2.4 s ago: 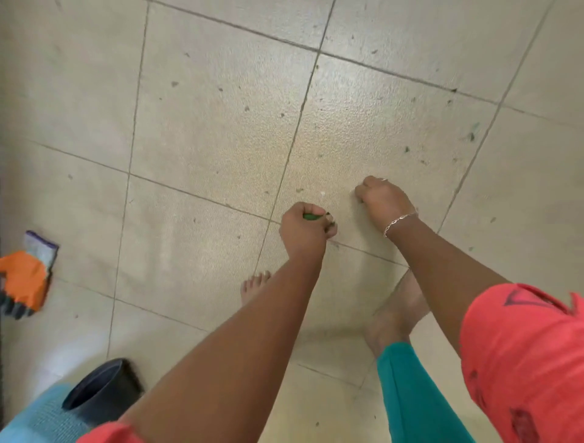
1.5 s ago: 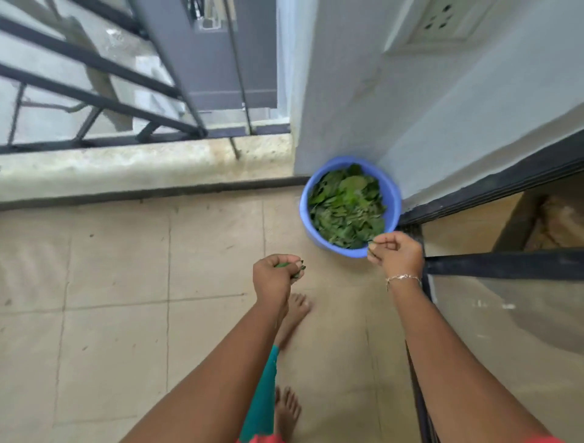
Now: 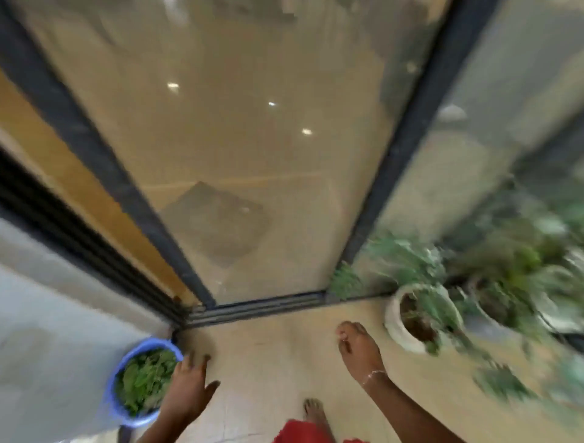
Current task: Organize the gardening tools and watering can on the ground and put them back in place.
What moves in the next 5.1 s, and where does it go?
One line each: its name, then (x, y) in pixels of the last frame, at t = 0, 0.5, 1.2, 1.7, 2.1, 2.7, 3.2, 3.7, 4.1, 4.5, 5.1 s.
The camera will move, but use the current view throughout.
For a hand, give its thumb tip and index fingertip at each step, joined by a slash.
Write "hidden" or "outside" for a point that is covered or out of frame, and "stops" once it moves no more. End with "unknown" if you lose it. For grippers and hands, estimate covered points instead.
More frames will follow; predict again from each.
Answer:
left hand: (215, 385)/(201, 367) (369, 407)/(362, 383) outside outside outside outside outside outside unknown
right hand: (343, 344)/(334, 335) outside outside outside outside outside outside outside outside outside outside

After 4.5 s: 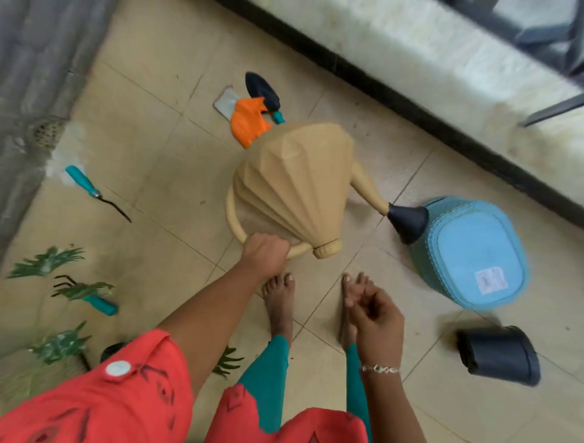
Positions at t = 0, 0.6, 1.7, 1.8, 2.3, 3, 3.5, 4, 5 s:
tan watering can with black nozzle: (294, 185) (206, 121) hidden hidden hidden outside outside outside outside

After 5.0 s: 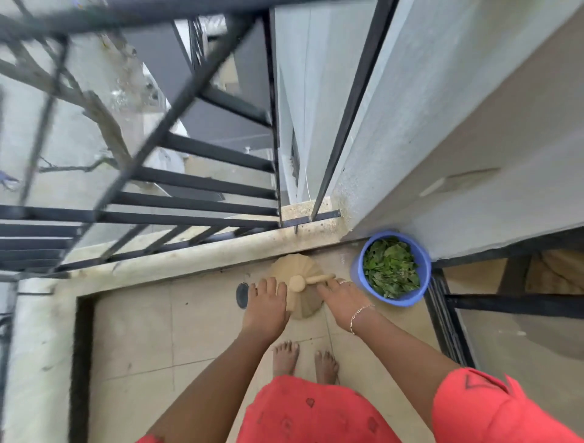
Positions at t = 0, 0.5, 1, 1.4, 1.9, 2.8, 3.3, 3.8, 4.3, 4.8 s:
left hand: (291, 307)/(280, 286) (223, 391)/(194, 362) outside outside unknown
right hand: (338, 303)/(321, 283) (317, 343)/(281, 322) outside outside unknown

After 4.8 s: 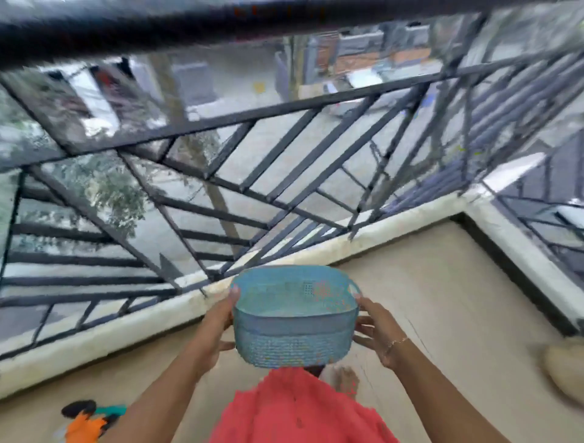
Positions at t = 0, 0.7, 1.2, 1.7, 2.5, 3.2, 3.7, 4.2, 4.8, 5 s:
light blue plastic basket: (295, 315) (574, 352) outside outside (528, 292) (526, 290) (526, 290) hidden hidden hidden
left hand: (239, 285)/(248, 291) (499, 330)/(500, 304) (581, 288)/outside (570, 250)/(575, 248) (508, 275)/(504, 274) (514, 276)/(499, 267) (555, 253)/(528, 249) (509, 353)/(480, 354) outside outside
right hand: (352, 297)/(348, 307) outside outside outside (540, 318)/(545, 324) (557, 299)/(563, 297) outside (562, 289)/(536, 266) outside outside

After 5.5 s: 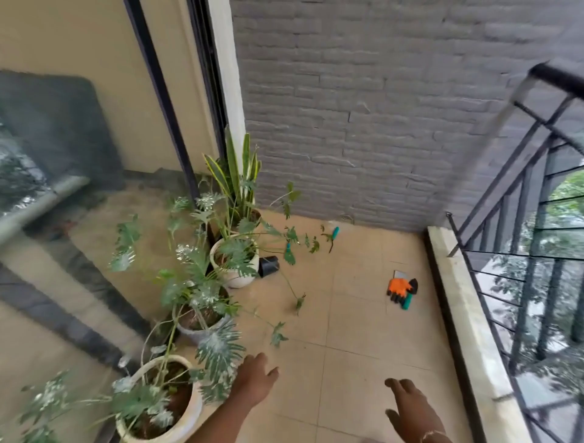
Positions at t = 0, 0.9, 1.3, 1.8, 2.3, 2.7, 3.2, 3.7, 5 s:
black trowel with teal handle: (411, 293) (411, 293) (411, 293) (411, 293) (411, 293) (411, 292) (436, 280) (456, 207) (492, 374)
left hand: (277, 367)/(266, 364) (347, 227)/(338, 228) (389, 204)/(379, 207) (417, 231)/(412, 233) (419, 262)/(418, 262) (426, 259)/(424, 259) (414, 249)/(413, 250) (439, 186)/(439, 186) (511, 342)/(529, 356)
right hand: (381, 405)/(379, 372) (412, 263)/(415, 256) (448, 232)/(452, 228) (450, 247)/(452, 250) (418, 288)/(419, 291) (408, 295)/(411, 301) (436, 287)/(439, 288) (462, 217)/(467, 219) (472, 389)/(482, 406)

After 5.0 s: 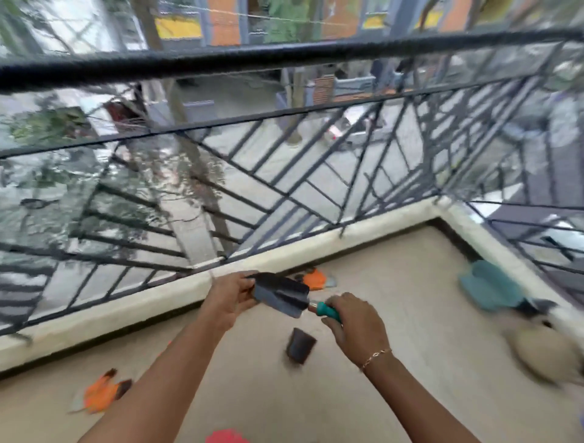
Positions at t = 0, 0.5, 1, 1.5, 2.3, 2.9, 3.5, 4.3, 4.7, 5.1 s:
black trowel with teal handle: (299, 301) (450, 272) (523, 217) outside (537, 260) (494, 280) (526, 260) hidden hidden hidden
left hand: (252, 286)/(262, 274) (405, 248)/(408, 247) (481, 201)/(486, 198) (519, 202)/(522, 202) (505, 247)/(502, 247) (479, 275)/(481, 270) (507, 256)/(506, 250) (531, 191)/(490, 208) (464, 218)/(431, 239) (358, 336)/(328, 341)
right hand: (323, 315)/(327, 306) (465, 301)/(473, 293) (539, 230)/(539, 228) outside (540, 271)/(534, 272) (497, 291)/(495, 292) (521, 284)/(522, 279) (567, 216)/(557, 208) (505, 234)/(489, 219) (382, 287)/(361, 281)

